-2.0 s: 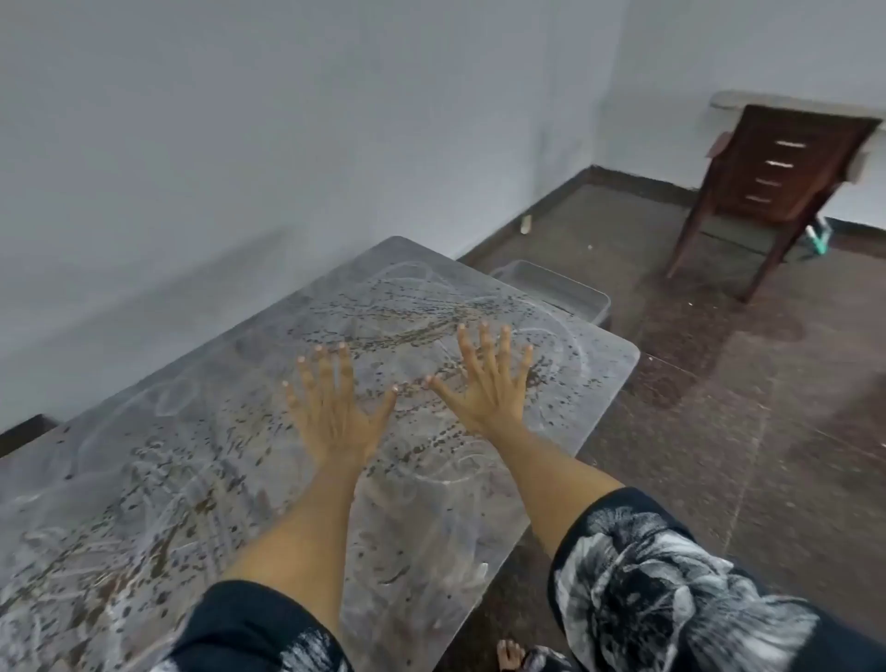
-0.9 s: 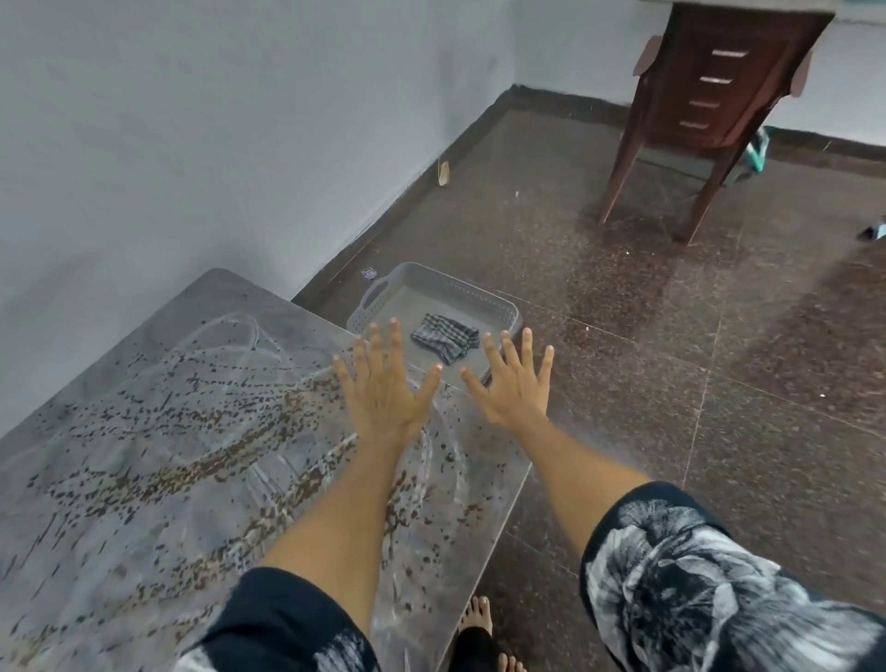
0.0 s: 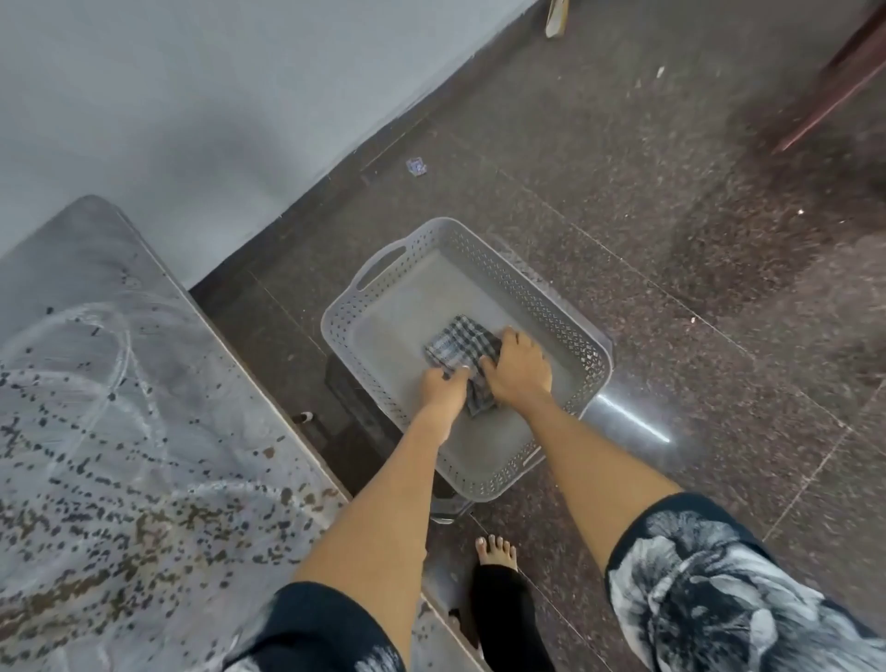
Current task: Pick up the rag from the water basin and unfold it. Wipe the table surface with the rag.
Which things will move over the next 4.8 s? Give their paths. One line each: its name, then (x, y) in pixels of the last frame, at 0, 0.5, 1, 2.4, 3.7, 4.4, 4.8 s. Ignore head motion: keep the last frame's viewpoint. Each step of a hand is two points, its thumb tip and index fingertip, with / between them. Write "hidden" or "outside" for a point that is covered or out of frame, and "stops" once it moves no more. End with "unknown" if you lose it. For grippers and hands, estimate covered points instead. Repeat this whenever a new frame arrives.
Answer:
blue-gray checkered rag: (465, 358) (472, 377) (295, 516) hidden outside outside outside
left hand: (463, 369)/(461, 379) (464, 365)/(459, 379) (205, 537)/(156, 575) unknown
right hand: (484, 353)/(506, 331) (479, 391)/(458, 383) (313, 542)/(269, 457) unknown

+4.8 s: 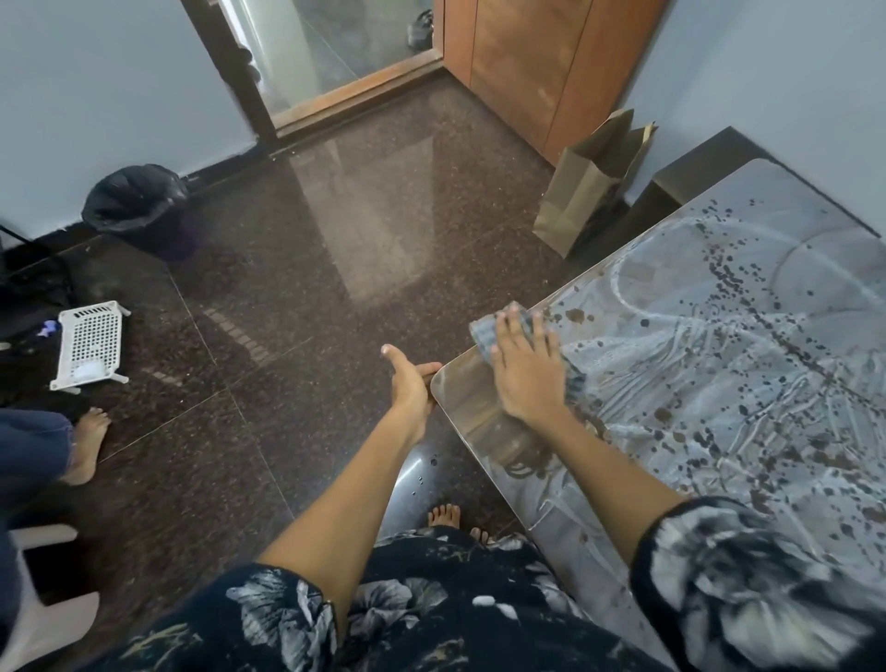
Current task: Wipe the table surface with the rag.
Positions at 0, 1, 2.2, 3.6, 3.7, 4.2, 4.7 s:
blue-gray checkered rag: (518, 349) (544, 400) (626, 332) (597, 345) (644, 325) (639, 305) (645, 291)
left hand: (386, 349)/(442, 372) (403, 335)/(452, 370) (508, 262)/(541, 312) (532, 242)/(567, 291) (539, 239)/(573, 286) (573, 222)/(602, 271) (579, 222)/(606, 269)
right hand: (496, 344)/(503, 311) (539, 415)/(530, 382) (601, 319)/(607, 293) (587, 360)/(581, 333) (637, 336)/(641, 310) (628, 311)/(628, 292) (643, 298)/(640, 279)

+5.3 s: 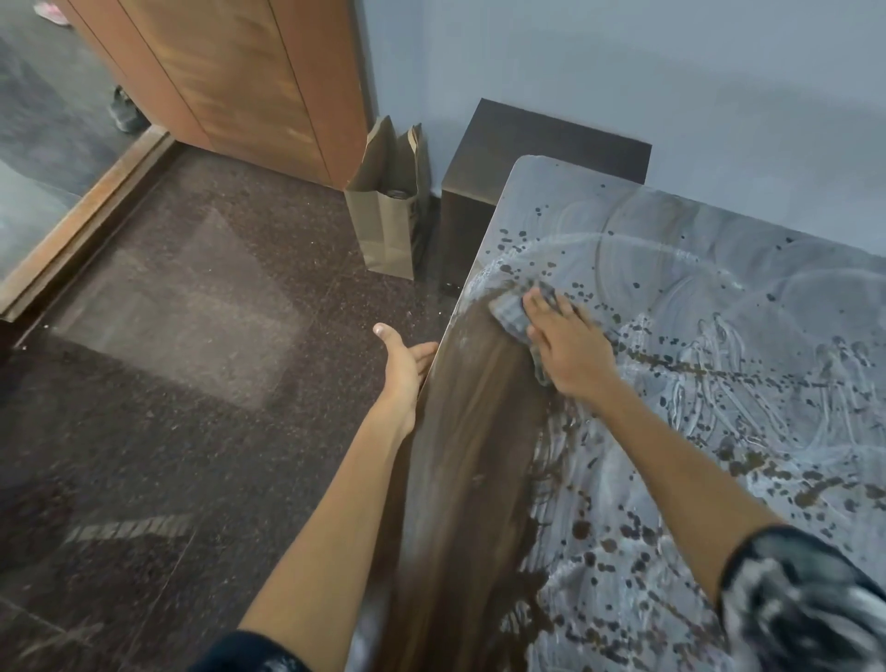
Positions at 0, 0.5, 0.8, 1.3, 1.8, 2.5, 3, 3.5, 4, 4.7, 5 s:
blue-gray checkered rag: (533, 321) (528, 341) (484, 323) (498, 282) (497, 281) (508, 322) (525, 280) (520, 258) (524, 234) (535, 192) (549, 182)
left hand: (382, 324)/(445, 347) (392, 307)/(454, 330) (382, 302)/(450, 321) (385, 310)/(446, 325) (396, 317)/(446, 327) (418, 286)/(460, 303) (462, 241)/(479, 262) (468, 239)/(480, 261) (485, 240)/(461, 239) (483, 243)/(494, 283) (484, 248)/(498, 271)
right hand: (530, 320)/(527, 288) (532, 348)/(522, 314) (470, 334)/(462, 298) (479, 289)/(472, 257) (476, 290)/(472, 256) (506, 333)/(494, 300) (521, 285)/(506, 260) (519, 264)/(502, 239) (533, 234)/(513, 213) (524, 195)/(515, 176) (546, 180)/(537, 164)

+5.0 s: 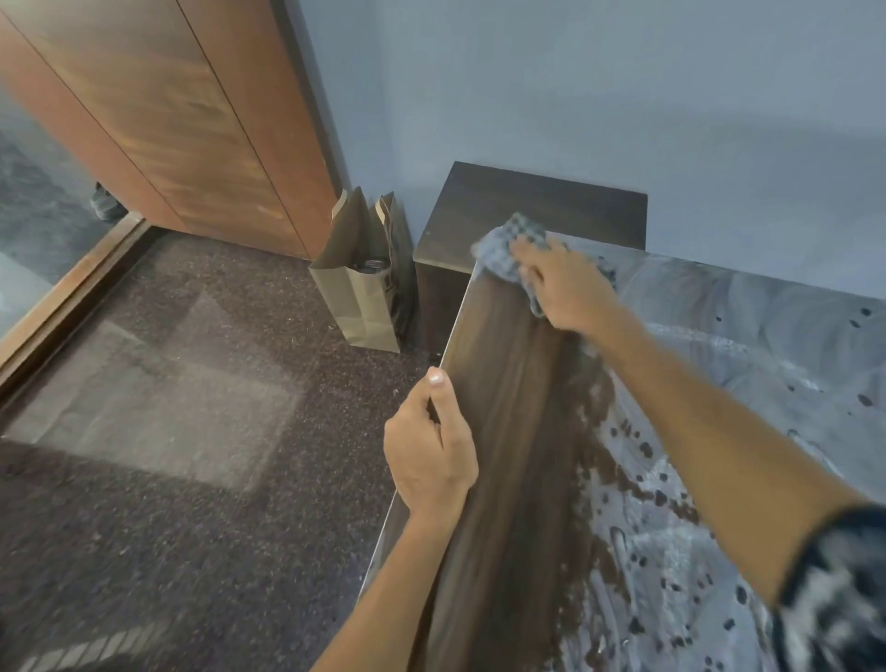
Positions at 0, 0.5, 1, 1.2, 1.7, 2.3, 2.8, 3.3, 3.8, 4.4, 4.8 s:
blue-gray checkered rag: (530, 258) (534, 243) (541, 236) (491, 285) (548, 311) (589, 300) (597, 340) (587, 317) (569, 272) (554, 293) (689, 298)
left hand: (436, 377)/(462, 405) (433, 377)/(462, 408) (439, 379)/(433, 363) (440, 380)/(432, 364) (455, 388)/(446, 347) (468, 389)/(476, 355) (497, 380)/(505, 331) (521, 383)/(511, 360) (536, 401)/(519, 344) (523, 392)/(511, 351) (501, 385)/(502, 354)
right hand: (526, 257)/(513, 237) (529, 242)/(519, 223) (529, 232)/(520, 210) (485, 292)/(457, 274) (538, 322)/(521, 286) (581, 307)/(571, 273) (586, 357)/(567, 315) (574, 334)/(565, 292) (545, 284)/(540, 247) (535, 308)/(525, 270) (656, 301)/(661, 268)

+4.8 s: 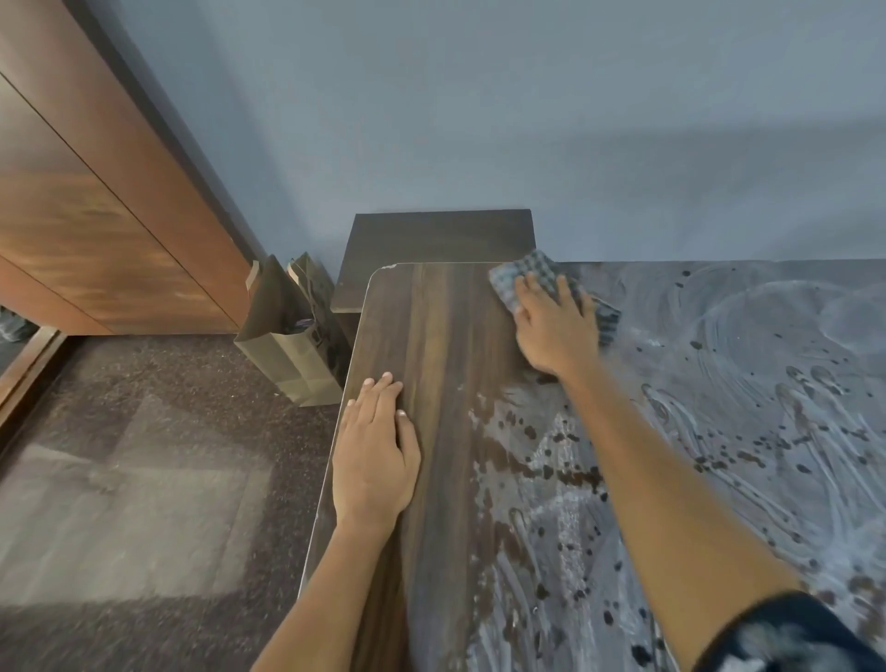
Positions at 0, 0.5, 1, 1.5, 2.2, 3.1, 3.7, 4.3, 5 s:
blue-gray checkered rag: (545, 294) (547, 332) (565, 386) (549, 428) (420, 466) (410, 625) (540, 574) (554, 551) outside
left hand: (397, 408)/(396, 380) (401, 411)/(394, 371) (401, 476)/(382, 423) (402, 554)/(380, 479) (373, 670)/(329, 591) outside/(278, 616) outside/(316, 610) outside/(317, 609) outside/(320, 624)
right hand: (519, 302)/(520, 273) (519, 349)/(520, 309) (540, 402)/(540, 356) (530, 447)/(522, 398) (400, 497)/(380, 441) (407, 659)/(365, 609) (567, 602)/(519, 536) (541, 593)/(518, 520) outside

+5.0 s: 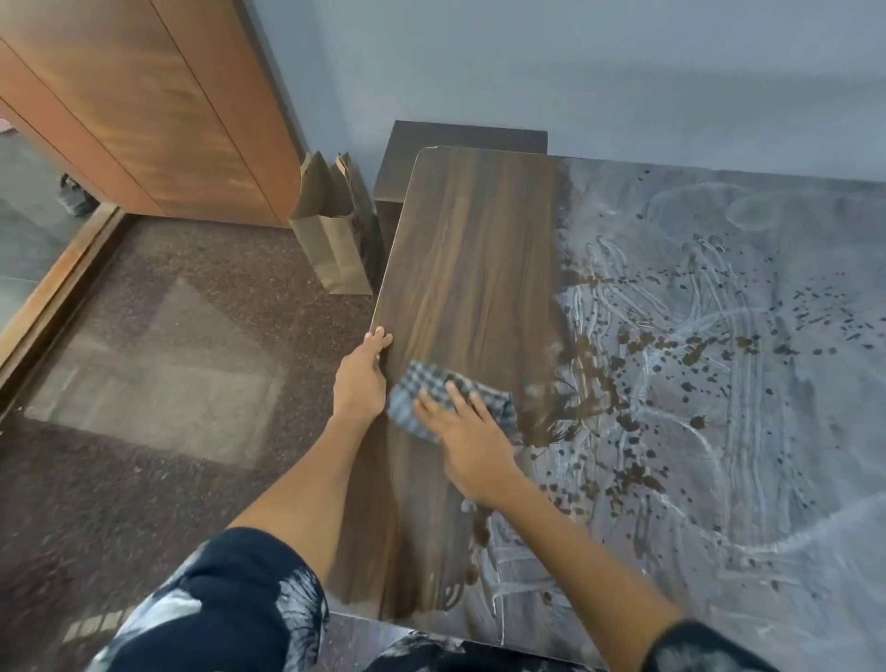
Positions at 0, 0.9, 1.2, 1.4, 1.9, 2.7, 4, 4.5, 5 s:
blue-gray checkered rag: (444, 405) (491, 365) (493, 461) (503, 381) (472, 432) (381, 607) (582, 617) (552, 634) (533, 641)
left hand: (368, 357)/(384, 335) (389, 368)/(388, 344) (393, 388)/(386, 360) (393, 398)/(386, 371) (383, 388)/(379, 396) (370, 478)/(371, 441) (407, 572)/(401, 537) (415, 548)/(404, 513) (445, 517)/(422, 477)
right hand: (449, 429)/(415, 383) (481, 394)/(466, 340) (490, 493)/(479, 452) (483, 399)/(489, 363) (450, 458)/(451, 410) (391, 644)/(343, 619) (579, 634)/(545, 585) (555, 652)/(516, 602) (536, 667)/(492, 626)

